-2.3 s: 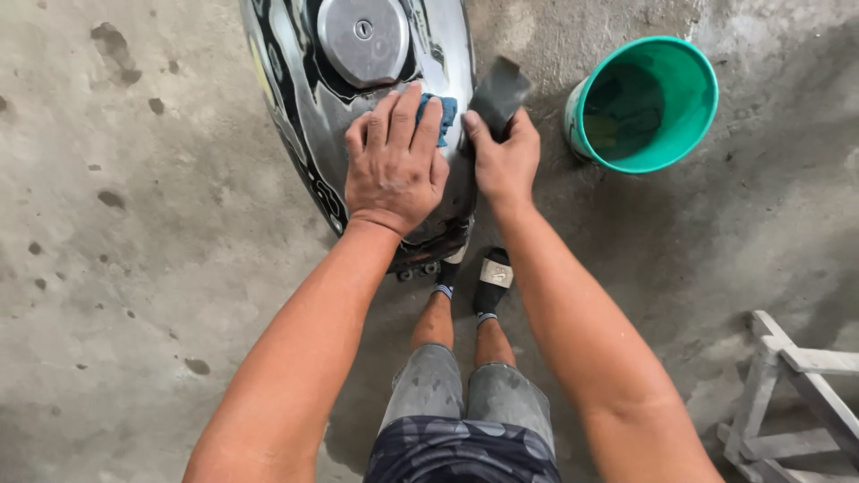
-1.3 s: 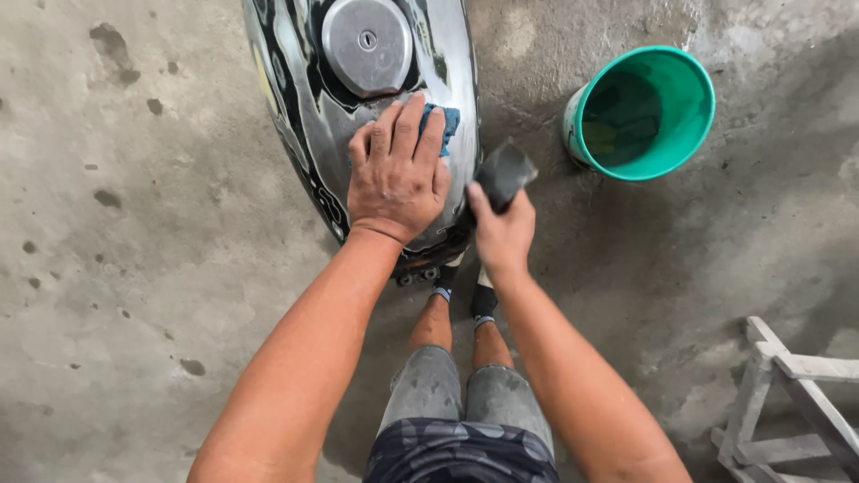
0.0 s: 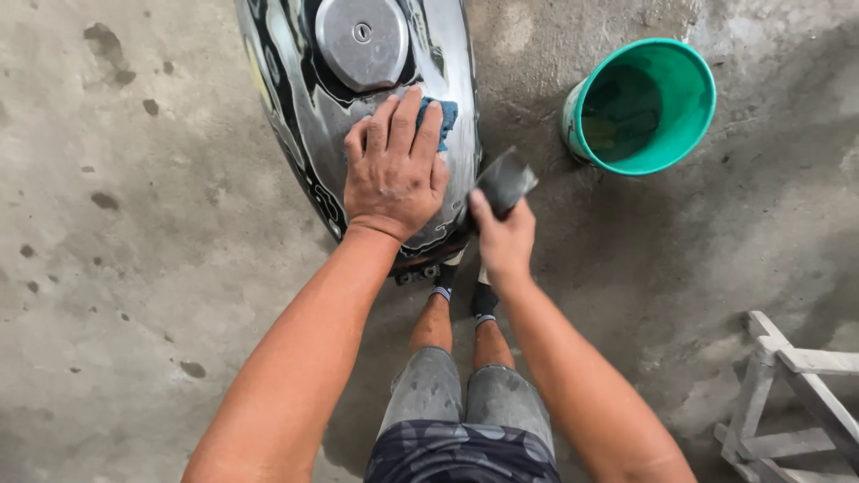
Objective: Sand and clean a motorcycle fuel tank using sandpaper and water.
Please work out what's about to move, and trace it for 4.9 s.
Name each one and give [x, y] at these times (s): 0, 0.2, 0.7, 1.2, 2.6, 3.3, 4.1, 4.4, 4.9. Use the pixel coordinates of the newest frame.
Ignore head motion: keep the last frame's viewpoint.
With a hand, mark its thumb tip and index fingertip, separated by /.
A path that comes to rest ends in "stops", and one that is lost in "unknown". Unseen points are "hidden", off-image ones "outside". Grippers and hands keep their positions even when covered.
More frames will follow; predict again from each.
dark sandpaper sheet: [505, 184] [512, 128] [512, 116] [510, 116] [517, 133] [509, 154] [501, 185] [509, 139] [506, 161]
right hand: [475, 194]/[484, 186] [486, 143]/[493, 135] [485, 134]/[493, 128] [482, 132]/[490, 128] [489, 143]/[495, 142] [478, 161]/[487, 152] [477, 182]/[484, 175] [480, 147]/[486, 143] [476, 171]/[484, 165]

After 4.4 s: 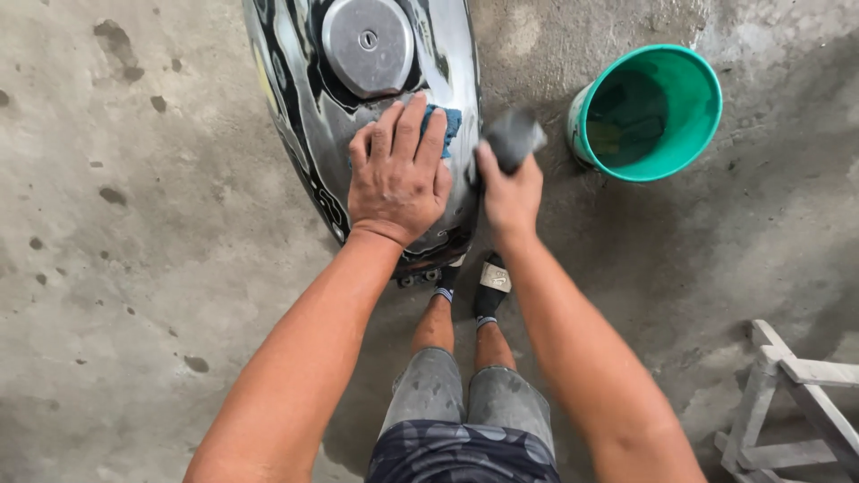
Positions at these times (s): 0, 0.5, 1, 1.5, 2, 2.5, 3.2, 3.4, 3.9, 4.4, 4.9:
dark sandpaper sheet: [511, 141] [508, 163] [506, 176] [506, 190] [505, 192] [509, 188] [516, 96] [514, 179] [510, 203] [512, 202] [518, 214]
left hand: [440, 161]/[437, 114] [439, 160]/[436, 111] [441, 162]/[438, 113] [441, 158]/[439, 111] [442, 160]/[440, 113] [444, 161]/[440, 110] [447, 161]/[444, 111] [445, 161]/[442, 112] [445, 162]/[443, 112] [448, 162]/[448, 113] [453, 160]/[458, 113]
right hand: [482, 149]/[488, 145] [478, 173]/[486, 167] [478, 185]/[487, 175] [479, 199]/[487, 191] [476, 193]/[485, 184] [484, 189]/[490, 185] [486, 116]/[494, 112] [483, 180]/[491, 172] [483, 203]/[491, 195] [481, 203]/[491, 194] [492, 223]/[502, 216]

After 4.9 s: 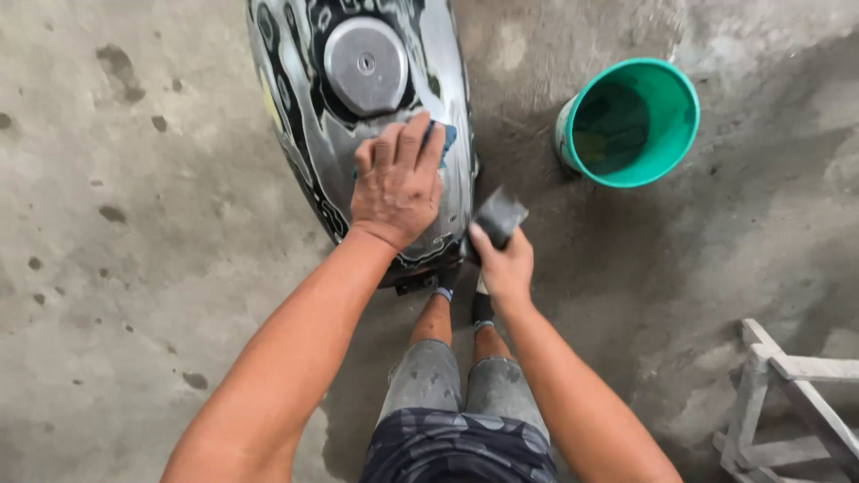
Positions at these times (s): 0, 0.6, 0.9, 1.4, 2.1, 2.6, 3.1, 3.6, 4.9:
dark sandpaper sheet: [498, 219] [552, 248] [552, 252] [567, 283] [644, 353] [563, 361] [402, 382] [351, 288] [365, 216]
blue cloth rag: [435, 140] [428, 227] [436, 136] [405, 267] [358, 330] [444, 239] [455, 250] [455, 250] [437, 162]
left hand: [434, 166]/[437, 123] [469, 263]/[489, 233] [467, 157]/[478, 115] [395, 276]/[404, 259] [335, 334]/[348, 318] [409, 301]/[377, 263] [411, 395]/[414, 342] [345, 294]/[360, 280] [366, 213]/[322, 190]
right hand: [474, 227]/[483, 221] [534, 253]/[536, 251] [533, 259]/[535, 252] [549, 294]/[553, 284] [631, 364]/[636, 338] [548, 374]/[556, 357] [402, 409]/[403, 376] [441, 275]/[489, 235] [413, 166]/[448, 129]

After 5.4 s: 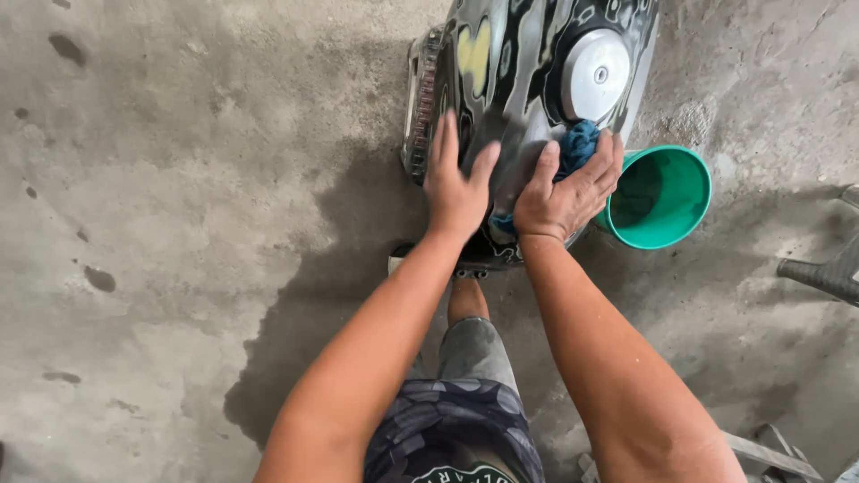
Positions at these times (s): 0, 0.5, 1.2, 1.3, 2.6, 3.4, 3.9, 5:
dark sandpaper sheet: [481, 150] [480, 175] [494, 112] [491, 129] [495, 107] [497, 99] [496, 91] [492, 142]
blue cloth rag: [573, 152] [572, 150] [555, 139] [553, 137] stops
left hand: [495, 152]/[447, 115] [482, 171]/[443, 144] [492, 117]/[441, 97] [496, 133]/[450, 107] [497, 101]/[449, 81] [499, 98]/[445, 83] [497, 94]/[447, 77] [493, 137]/[449, 116]
right hand: [550, 145]/[608, 132] [547, 144]/[606, 129] [524, 146]/[581, 110] [524, 148]/[574, 105] [523, 144]/[562, 101] stops

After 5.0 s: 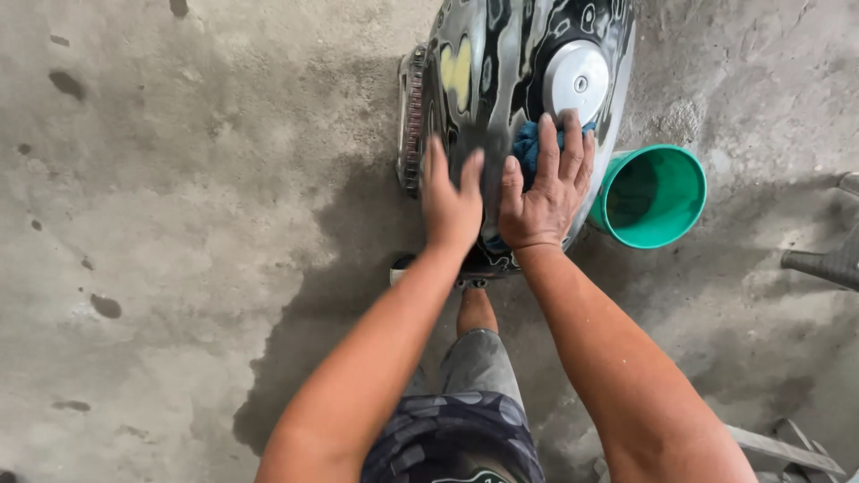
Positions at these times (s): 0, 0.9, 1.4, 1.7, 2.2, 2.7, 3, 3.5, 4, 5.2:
dark sandpaper sheet: [478, 158] [480, 116] [478, 114] [477, 149] [475, 173] [472, 177] [472, 162] [473, 156] [472, 133] [461, 214]
blue cloth rag: [536, 149] [534, 146] [533, 146] [532, 144] [531, 142] [529, 144] [528, 145] [526, 144] [525, 144] [519, 141]
left hand: [478, 154]/[434, 134] [482, 117]/[431, 100] [480, 115]/[431, 98] [480, 152]/[432, 131] [478, 171]/[430, 146] [473, 176]/[427, 153] [474, 162]/[429, 141] [475, 158]/[425, 135] [476, 136]/[424, 117] [470, 204]/[424, 175]
right hand: [510, 161]/[546, 119] [508, 159]/[545, 116] [508, 161]/[544, 118] [507, 159]/[543, 114] [505, 157]/[543, 112] [504, 158]/[542, 113] [504, 160]/[540, 115] [500, 158]/[537, 113] [500, 156]/[536, 113] [495, 155]/[530, 111]

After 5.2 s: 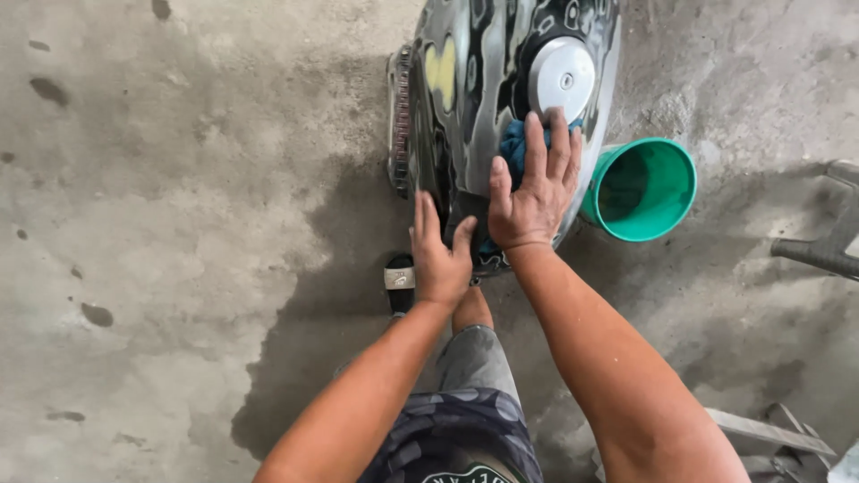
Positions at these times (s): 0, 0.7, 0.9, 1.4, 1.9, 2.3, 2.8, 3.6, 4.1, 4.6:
dark sandpaper sheet: [464, 220] [464, 99] [463, 187] [464, 195] [463, 203] [462, 130] [458, 116] [460, 162] [459, 180] [455, 192]
left hand: [473, 210]/[426, 182] [468, 106]/[421, 89] [467, 188]/[424, 162] [467, 186]/[421, 162] [465, 195]/[419, 169] [468, 131]/[419, 110] [463, 114]/[419, 94] [463, 162]/[414, 139] [467, 179]/[415, 151] [457, 191]/[408, 164]

